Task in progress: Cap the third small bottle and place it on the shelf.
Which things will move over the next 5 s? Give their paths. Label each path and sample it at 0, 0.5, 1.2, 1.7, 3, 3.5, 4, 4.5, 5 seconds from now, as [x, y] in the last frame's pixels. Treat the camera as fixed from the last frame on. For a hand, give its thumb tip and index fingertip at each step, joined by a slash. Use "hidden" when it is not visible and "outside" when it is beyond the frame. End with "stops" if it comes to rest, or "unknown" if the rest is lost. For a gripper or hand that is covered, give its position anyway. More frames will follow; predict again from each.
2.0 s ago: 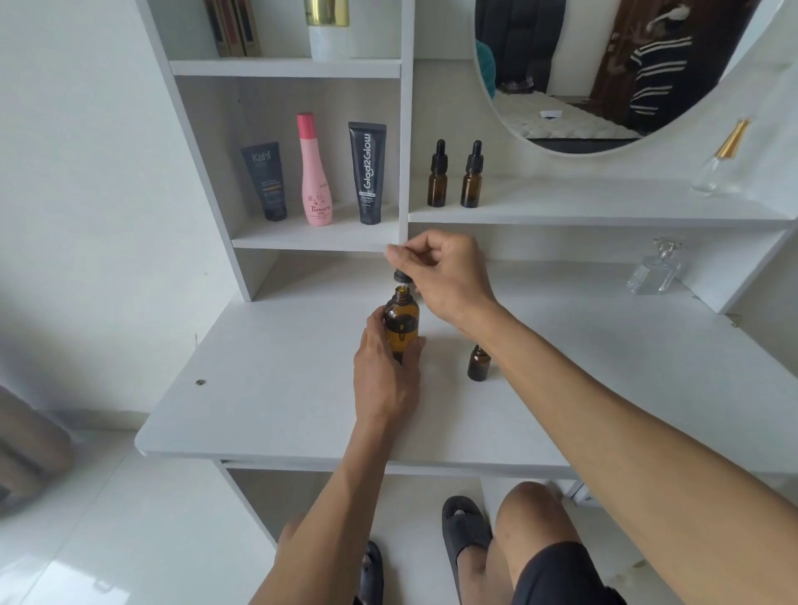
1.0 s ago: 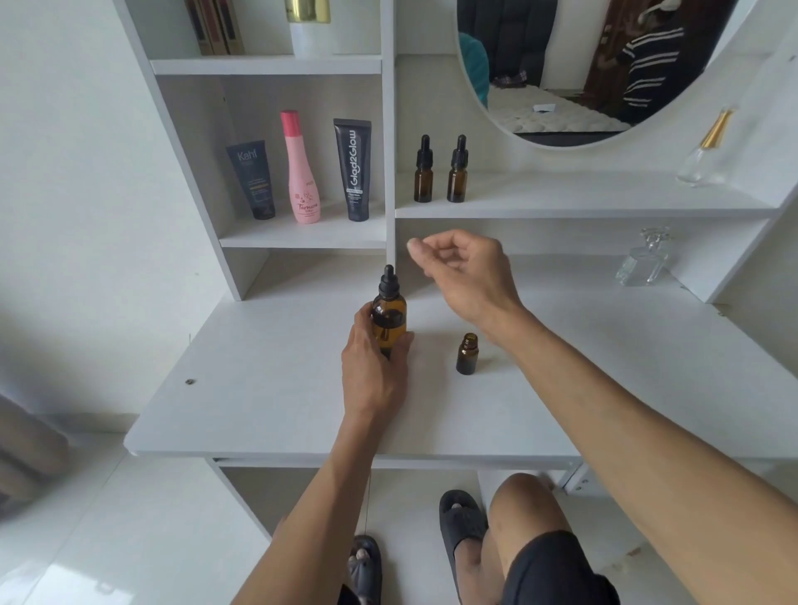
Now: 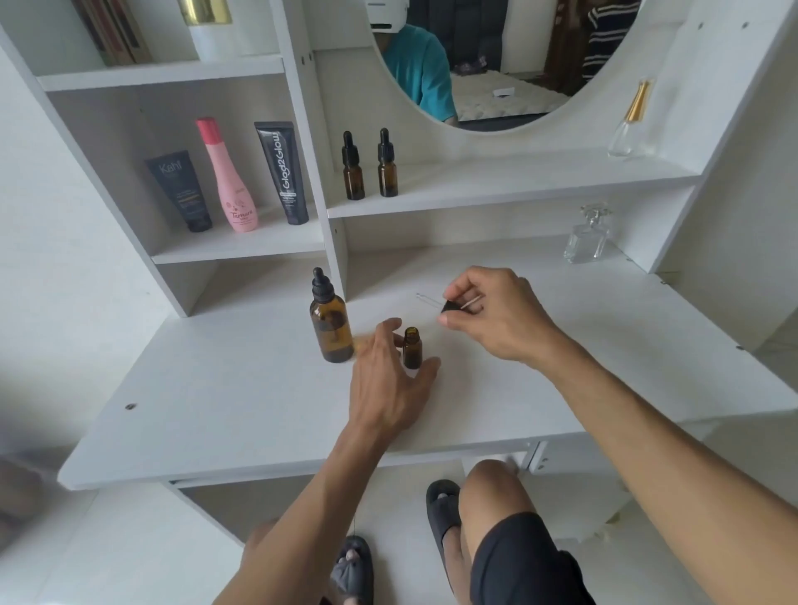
small amber glass bottle: [411, 351] [413, 347] [407, 351] [406, 352] [405, 352] [406, 352] [421, 345] [447, 192] [424, 177]
small black dropper cap: [453, 307] [436, 303] [411, 326] [411, 327] [411, 327] [412, 327] [425, 315] [456, 151] [427, 138]
left hand: [436, 355]/[398, 317] [426, 353]/[412, 345] [423, 352]/[414, 348] [424, 351]/[414, 351] [421, 350]/[413, 353] [424, 350]/[411, 355] [428, 358]/[401, 334] [443, 333]/[411, 304] [444, 334]/[411, 305]
right hand: [441, 317]/[448, 300] [423, 317]/[414, 302] [409, 343]/[397, 321] [405, 341]/[400, 316] [406, 340]/[397, 319] [402, 342]/[406, 325] [413, 332]/[419, 319] [441, 162]/[448, 149] [416, 150]/[420, 142]

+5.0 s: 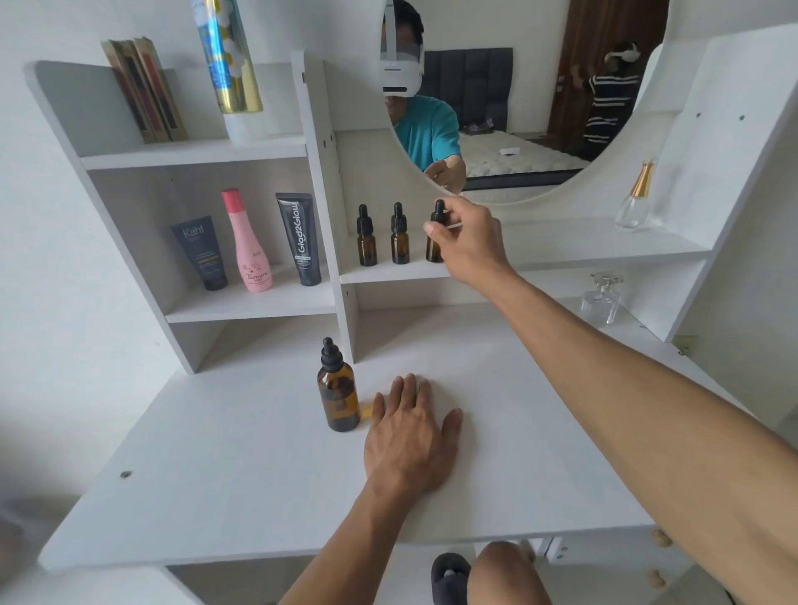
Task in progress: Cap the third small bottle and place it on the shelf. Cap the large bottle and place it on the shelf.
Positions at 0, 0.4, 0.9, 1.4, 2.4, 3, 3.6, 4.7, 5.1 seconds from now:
left hand: [453, 406]/[420, 371] [455, 406]/[419, 371] [453, 406]/[420, 372] [439, 428]/[424, 413] [358, 403]/[332, 374] [352, 404]/[334, 378] stops
right hand: [428, 223]/[432, 215] [425, 226]/[427, 214] [426, 229]/[443, 208] [429, 279]/[437, 259] [326, 368]/[323, 333] [323, 359]/[316, 338] [322, 359]/[319, 336] [324, 364]/[323, 339] [325, 367]/[321, 339]

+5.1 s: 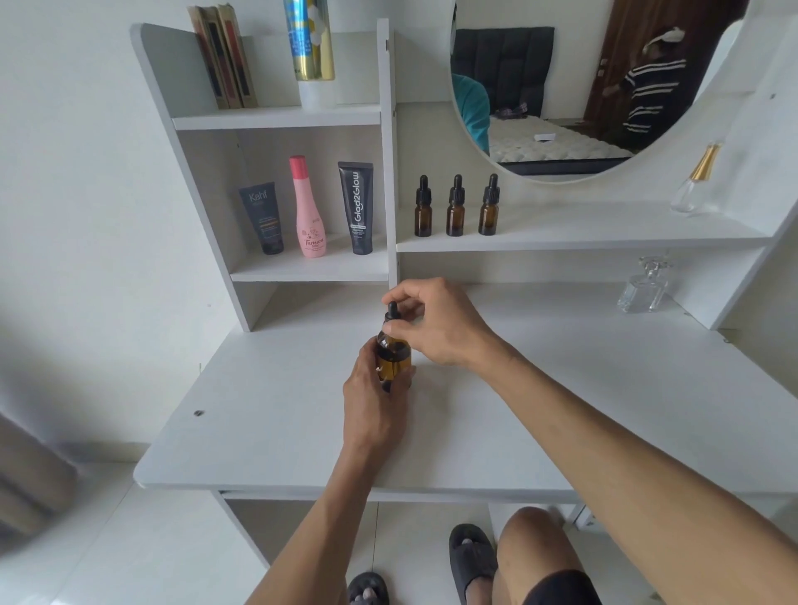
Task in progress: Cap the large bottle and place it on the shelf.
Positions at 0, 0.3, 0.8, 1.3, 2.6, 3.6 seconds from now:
large amber glass bottle: [393, 358] [393, 358] [394, 358] [394, 358] [392, 358] [431, 318]
large black dropper cap: [393, 316] [393, 316] [393, 315] [394, 316] [393, 320] [434, 284]
left hand: [406, 367]/[394, 342] [406, 367]/[394, 342] [406, 366]/[394, 343] [406, 368]/[396, 343] [405, 371]/[393, 344] [448, 323]/[430, 311]
right hand: [386, 326]/[383, 301] [384, 325]/[383, 299] [390, 328]/[383, 298] [391, 326]/[382, 301] [477, 346]/[486, 327] [482, 365]/[494, 336]

